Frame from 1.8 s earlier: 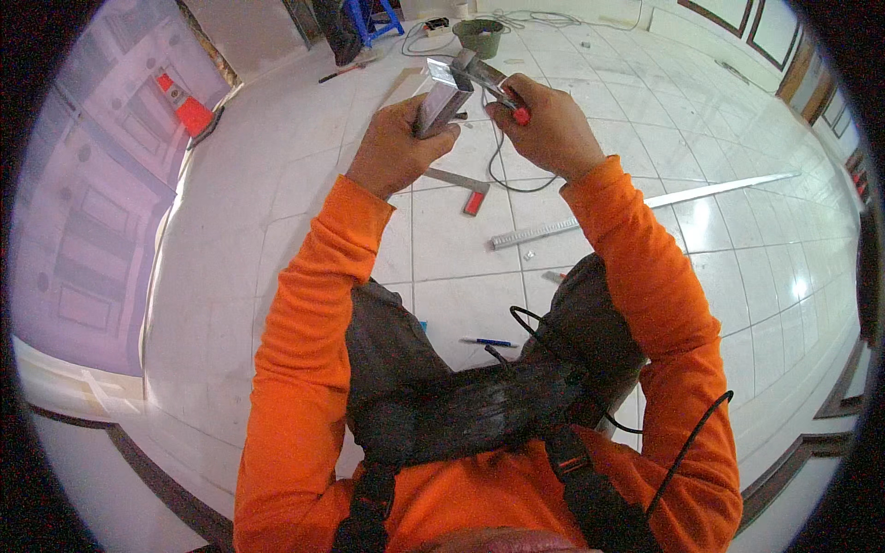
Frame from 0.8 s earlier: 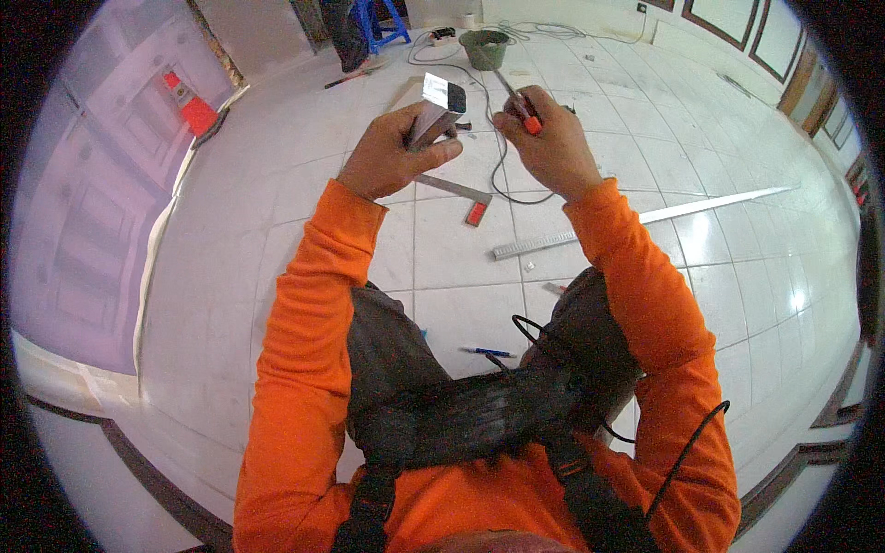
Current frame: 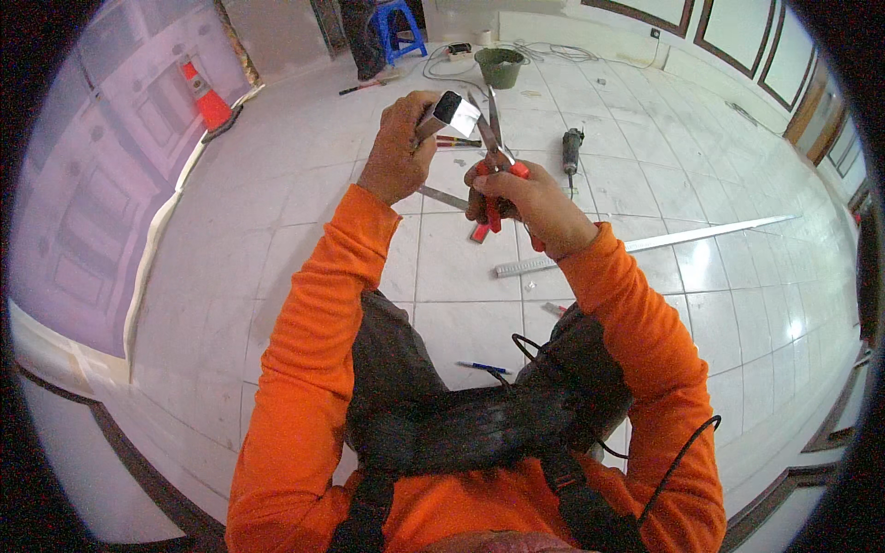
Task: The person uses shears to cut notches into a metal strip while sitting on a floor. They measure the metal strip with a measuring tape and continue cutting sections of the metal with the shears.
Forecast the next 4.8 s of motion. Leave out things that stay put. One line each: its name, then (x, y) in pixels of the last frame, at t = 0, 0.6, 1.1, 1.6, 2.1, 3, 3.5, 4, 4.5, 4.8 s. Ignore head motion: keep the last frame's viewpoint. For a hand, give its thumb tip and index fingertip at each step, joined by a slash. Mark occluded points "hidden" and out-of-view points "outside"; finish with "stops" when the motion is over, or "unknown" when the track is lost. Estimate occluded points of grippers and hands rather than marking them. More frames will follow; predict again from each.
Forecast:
short silver square metal tube: (442, 118) (457, 122) (450, 124) (469, 125) (452, 120) (474, 125) (421, 133) (244, 61) (208, 61) (176, 79)
red-handled metal shears: (498, 160) (499, 162) (502, 162) (509, 157) (518, 148) (509, 153) (556, 113) (554, 123) (584, 147) (578, 147)
left hand: (428, 134)/(440, 105) (436, 137)/(445, 105) (444, 135)/(445, 104) (448, 156)/(460, 111) (453, 160)/(447, 121) (468, 160)/(465, 122) (436, 163)/(441, 116) (238, 112)/(222, 113) (277, 129)/(279, 117) (267, 130)/(273, 116)
right hand: (483, 182)/(473, 188) (477, 183)/(474, 192) (467, 176)/(494, 210) (481, 164)/(487, 193) (498, 157)/(500, 184) (475, 170)/(493, 202) (547, 119)/(562, 134) (540, 139)/(549, 147) (574, 164)/(587, 172) (570, 164)/(582, 173)

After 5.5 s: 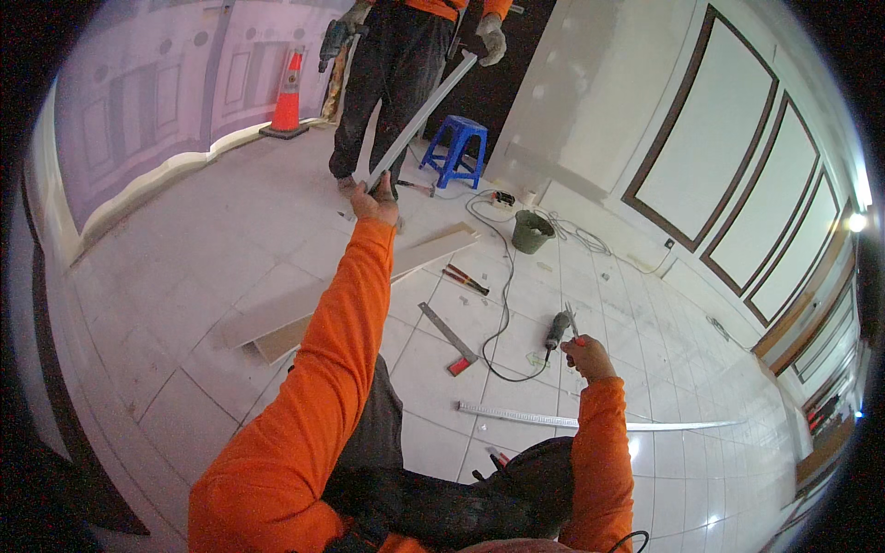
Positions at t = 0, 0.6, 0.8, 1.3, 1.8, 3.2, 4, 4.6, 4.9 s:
short silver square metal tube: (418, 122) (428, 120) (455, 95) (455, 95) (455, 95) hidden hidden hidden hidden
red-handled metal shears: (575, 333) (576, 336) (570, 335) (543, 369) (544, 367) (545, 367) (541, 367) hidden hidden
left hand: (359, 182)/(368, 172) (370, 170)/(388, 165) (406, 174)/(420, 174) (412, 251)/(412, 254) (424, 268)/(422, 269) (418, 273)/(413, 277) unknown
right hand: (563, 346)/(569, 353) (562, 348)/(570, 355) (557, 348)/(564, 354) (536, 383)/(546, 388) (535, 382)/(546, 386) (538, 382)/(551, 388) (535, 381)/(543, 388) (534, 384)/(542, 385) (536, 392)/(545, 393)

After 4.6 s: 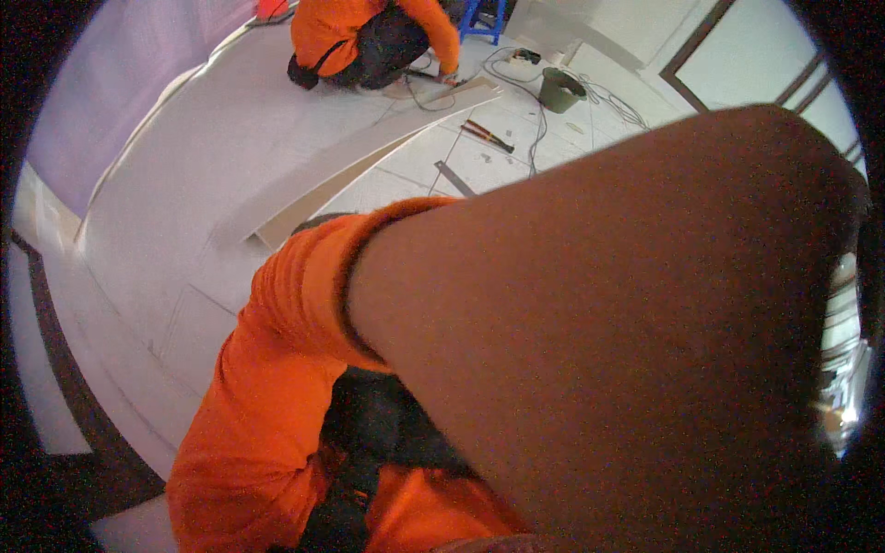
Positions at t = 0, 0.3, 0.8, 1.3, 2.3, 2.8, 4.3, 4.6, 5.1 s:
red-handled metal shears: hidden hidden hidden (558, 244) (556, 254) (563, 237) (519, 345) (524, 337) (524, 337)
blue tape measure: hidden hidden hidden (405, 309) (405, 309) (405, 309) (379, 294) (373, 232) (441, 297)
long silver ribbed metal strip: (650, 318) (650, 318) (650, 318) (650, 318) (650, 318) (650, 318) (650, 318) (650, 318) (612, 312)
right hand: (562, 259)/(570, 261) (564, 269)/(572, 271) (558, 262)/(566, 266) (554, 251)/(563, 256) (552, 264)/(560, 265) (556, 254)/(566, 253) (510, 358)/(521, 335) (526, 321)/(527, 303) (536, 303)/(538, 295)

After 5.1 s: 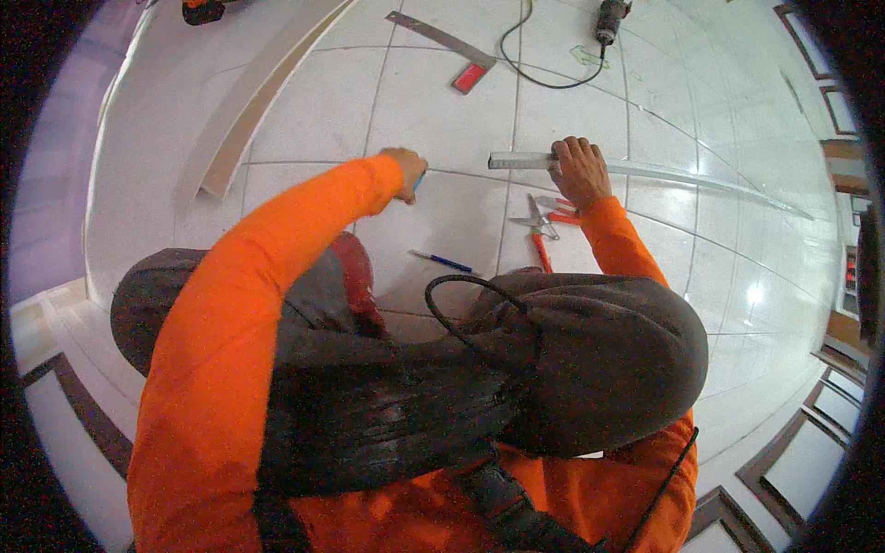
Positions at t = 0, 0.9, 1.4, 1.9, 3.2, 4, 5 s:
blue tape measure: (419, 180) (380, 158) (476, 185) (485, 201) (574, 168) (555, 175) (485, 192)
long silver ribbed metal strip: (664, 173) (545, 166) (548, 172) (548, 172) (529, 167) stops
left hand: (404, 201)/(411, 175) (415, 161)/(397, 147) (489, 170)/(475, 167) (480, 201)/(469, 191) (359, 176)/(351, 170) (337, 187)/(339, 166) (408, 185)/(421, 162)
right hand: (559, 163)/(560, 152) (475, 186)/(475, 155) (469, 195)/(479, 170) (473, 215)/(482, 182) (573, 170)/(576, 164) (552, 171)/(556, 166) (536, 239)/(559, 210)

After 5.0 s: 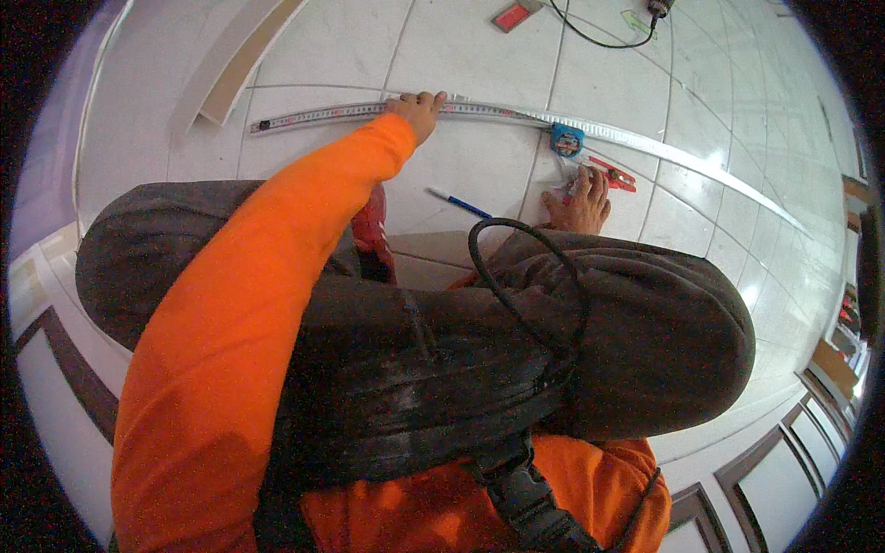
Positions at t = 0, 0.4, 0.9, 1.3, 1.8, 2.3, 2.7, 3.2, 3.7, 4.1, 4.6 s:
red-handled metal shears: (567, 188) (584, 195) (472, 162) (513, 138) (547, 138) (557, 181) (557, 181) (557, 181) (553, 173) (520, 171) (515, 155)
blue tape measure: (566, 138) (566, 138) (566, 138) (566, 138) (566, 138) (508, 132) (574, 122) (568, 122) stops
left hand: (423, 118)/(439, 96) (427, 115)/(440, 96) (427, 115)/(443, 92) (421, 131)/(440, 97) (430, 125)/(442, 93) (426, 121)/(441, 92) (428, 122)/(443, 89) (508, 122)/(528, 121) (527, 122)/(512, 110) (510, 118)/(521, 118) (506, 116)/(507, 117)
right hand: (555, 195)/(586, 169) (577, 207)/(592, 181) (471, 177)/(468, 159) (502, 142)/(511, 115) (530, 144)/(552, 129) (511, 140)/(514, 113) (566, 127)/(567, 113) (566, 124)/(580, 109) (534, 189)/(569, 171) (510, 187)/(515, 174) (501, 160)/(501, 169)

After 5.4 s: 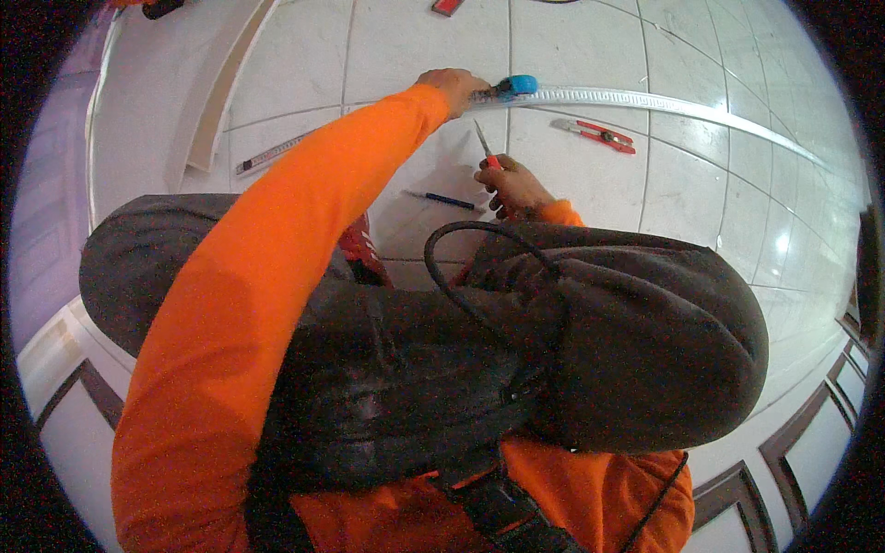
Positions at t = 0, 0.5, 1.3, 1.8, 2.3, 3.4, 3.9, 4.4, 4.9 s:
red-handled metal shears: (491, 159) (544, 157) (552, 163) (612, 113) outside outside outside outside outside
blue tape measure: (517, 86) (456, 175) (484, 195) stops
long silver ribbed metal strip: (536, 95) (536, 95) (536, 95) (543, 80) outside outside outside outside outside
left hand: (465, 105)/(478, 95) (438, 166)/(445, 152) (484, 181)/(488, 171) (434, 85)/(441, 71) outside outside outside outside outside
right hand: (476, 175)/(481, 170) (544, 148)/(536, 144) (538, 162)/(537, 154) (596, 118)/(586, 108) outside/(392, 0) (344, 19)/(345, 36) (336, 20)/(344, 43) (353, 17)/(367, 34) outside/(379, 25)

